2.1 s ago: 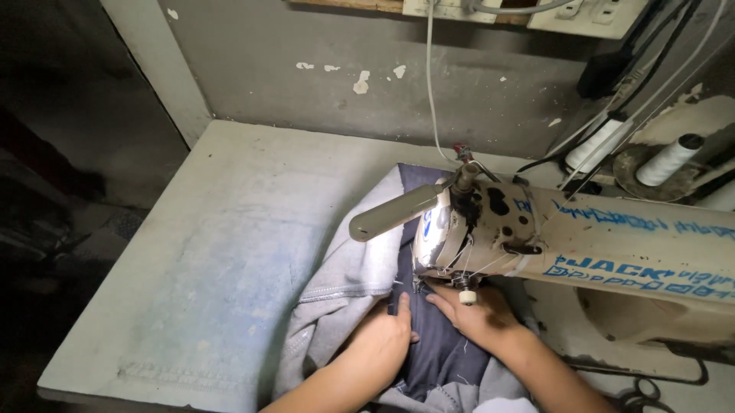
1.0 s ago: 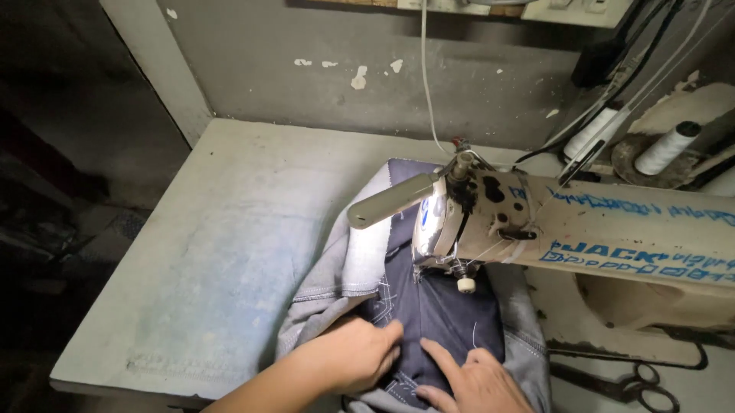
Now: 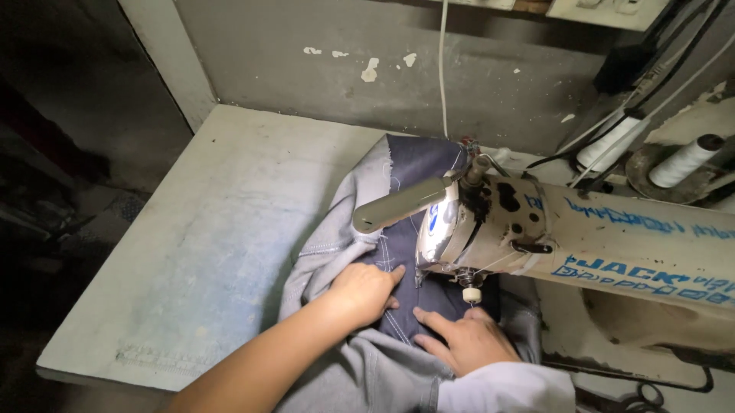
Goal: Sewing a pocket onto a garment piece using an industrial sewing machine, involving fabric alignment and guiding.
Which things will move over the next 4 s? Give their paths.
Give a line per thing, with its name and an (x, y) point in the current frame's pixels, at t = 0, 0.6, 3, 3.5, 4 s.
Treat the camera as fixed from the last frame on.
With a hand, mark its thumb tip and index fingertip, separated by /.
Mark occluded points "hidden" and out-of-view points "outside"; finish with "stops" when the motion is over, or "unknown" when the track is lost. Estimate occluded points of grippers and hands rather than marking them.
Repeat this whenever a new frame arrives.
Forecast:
dark blue and grey denim garment: (404, 310) (390, 307) (423, 330) (398, 312) (416, 324)
left hand: (398, 302)/(401, 265) (392, 293)/(404, 260) outside (350, 402)/(334, 394) (367, 396)/(367, 397)
right hand: (421, 341)/(418, 313) (414, 323)/(408, 302) outside (414, 388)/(423, 405) (441, 403)/(441, 389)

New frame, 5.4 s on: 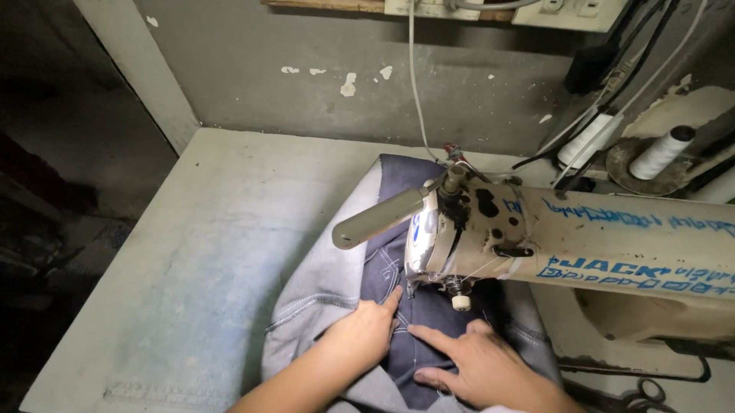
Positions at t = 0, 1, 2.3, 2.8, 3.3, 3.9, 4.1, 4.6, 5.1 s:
dark blue and grey denim garment: (404, 315) (398, 324) (388, 341) (380, 321) (385, 321) (393, 325) (401, 334) (400, 328) (394, 314)
left hand: (381, 331)/(397, 288) (389, 402)/(363, 391) unknown
right hand: (418, 378)/(410, 329) (403, 372)/(400, 368) outside (432, 411)/(421, 403) (433, 411)/(410, 368) (450, 412)/(438, 409) (465, 398)/(430, 394) (478, 377)/(412, 349) (492, 343)/(407, 320)

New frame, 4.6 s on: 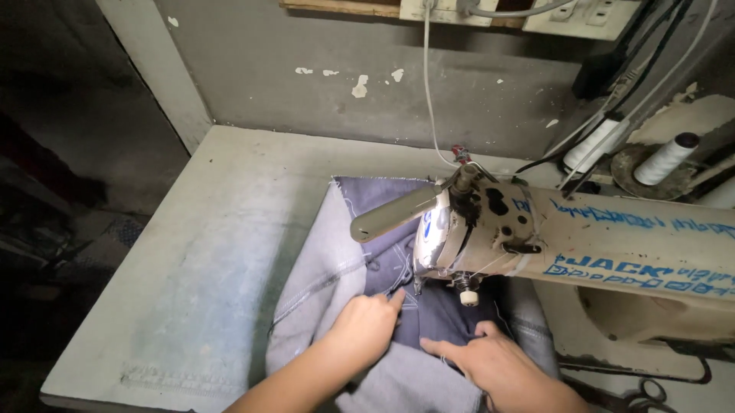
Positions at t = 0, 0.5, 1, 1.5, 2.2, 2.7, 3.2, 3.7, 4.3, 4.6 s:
dark blue and grey denim garment: (409, 321) (404, 308) (406, 329) (417, 328) (412, 315) (414, 327) (417, 320) (413, 323) (405, 305) (407, 316)
left hand: (387, 317)/(400, 289) (381, 291)/(403, 266) outside (381, 359)/(407, 313) (402, 306)/(407, 271) (400, 410)/outside (416, 378)/(405, 369) (403, 336)/(397, 293) (395, 289)/(398, 257) (394, 294)/(404, 296)
right hand: (485, 369)/(421, 342) (499, 335)/(417, 312) outside outside/(424, 367) (462, 332)/(424, 315) (448, 410)/outside (442, 403)/(441, 401) (442, 399)/(424, 364) (439, 334)/(414, 319) (439, 347)/(415, 325)

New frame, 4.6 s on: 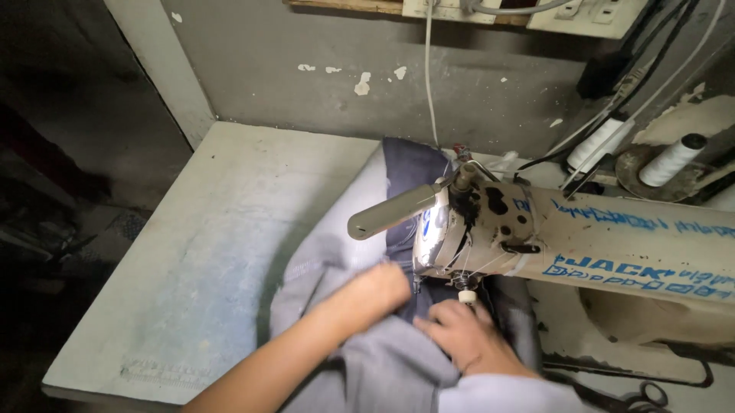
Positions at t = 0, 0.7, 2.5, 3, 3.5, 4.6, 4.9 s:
dark blue and grey denim garment: (408, 312) (404, 321) (416, 301) (415, 302) (423, 306) (413, 340) (402, 338)
black metal scissors: (629, 405) (629, 405) (629, 405) (629, 405) (629, 405) (480, 344) (448, 329)
left hand: (395, 290)/(404, 292) (382, 312)/(413, 310) (402, 275)/(389, 259) (406, 280)/(395, 284) (408, 327)/(419, 306) (411, 361)/(419, 315) (407, 355)/(417, 303)

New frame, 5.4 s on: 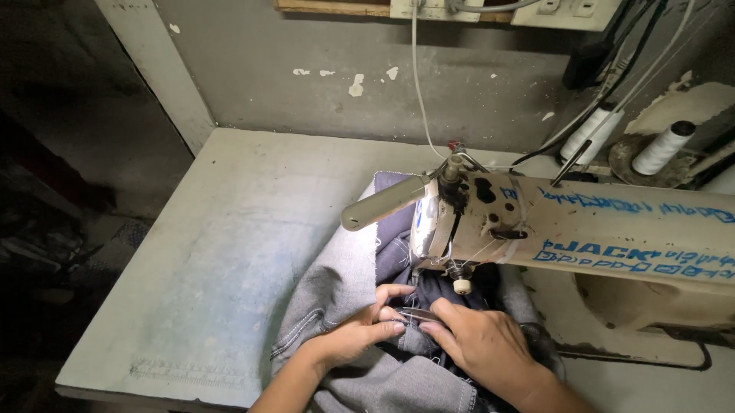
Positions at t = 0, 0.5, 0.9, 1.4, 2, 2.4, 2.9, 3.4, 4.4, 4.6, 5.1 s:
dark blue and grey denim garment: (402, 340) (402, 336) (406, 332) (418, 320) (396, 325) (390, 283) (395, 283) (390, 302) (410, 315) (424, 322) (383, 332)
black metal scissors: (439, 318) (440, 331) (447, 336) (645, 363) (666, 379) stops
left hand: (402, 327)/(414, 293) (404, 315)/(413, 290) (403, 315)/(412, 294) (415, 344)/(409, 367) (369, 288)/(355, 268) (376, 198)/(377, 193) (385, 203)/(373, 196) (360, 262)/(350, 246) (376, 310)/(391, 279) (389, 367)/(400, 360) (379, 388)/(361, 379)
right hand: (426, 328)/(451, 329) (432, 341)/(458, 345) (422, 349)/(452, 352) (581, 325)/(591, 344) (423, 352)/(417, 316) (387, 360)/(385, 352) (414, 325)/(410, 320) (423, 355)/(425, 357) unknown

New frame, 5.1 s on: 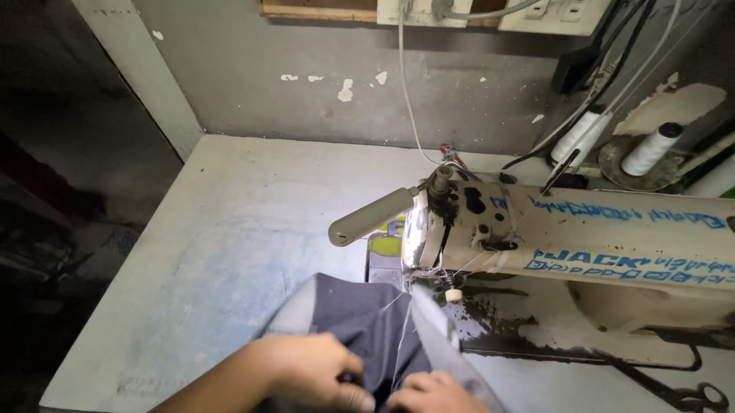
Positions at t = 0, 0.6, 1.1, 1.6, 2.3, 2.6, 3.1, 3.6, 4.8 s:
dark blue and grey denim garment: (377, 342) (370, 351) (402, 365) (404, 358) (403, 368) (389, 361) (386, 357) (389, 351) (390, 351)
left hand: (373, 402)/(355, 391) (419, 397)/(408, 335) (418, 362)/(396, 341) (419, 362)/(409, 321) (417, 374)/(409, 334) (417, 380)/(421, 326) (413, 380)/(419, 325) (415, 371)/(421, 318) (374, 321)/(392, 304)
right hand: outside/(390, 405) (440, 328)/(443, 317) (508, 332)/(506, 323) (518, 337)/(516, 319) (505, 370)/(506, 369) (453, 346)/(421, 306) (441, 325)/(414, 302) (411, 281)/(422, 288) (430, 308)/(417, 301)

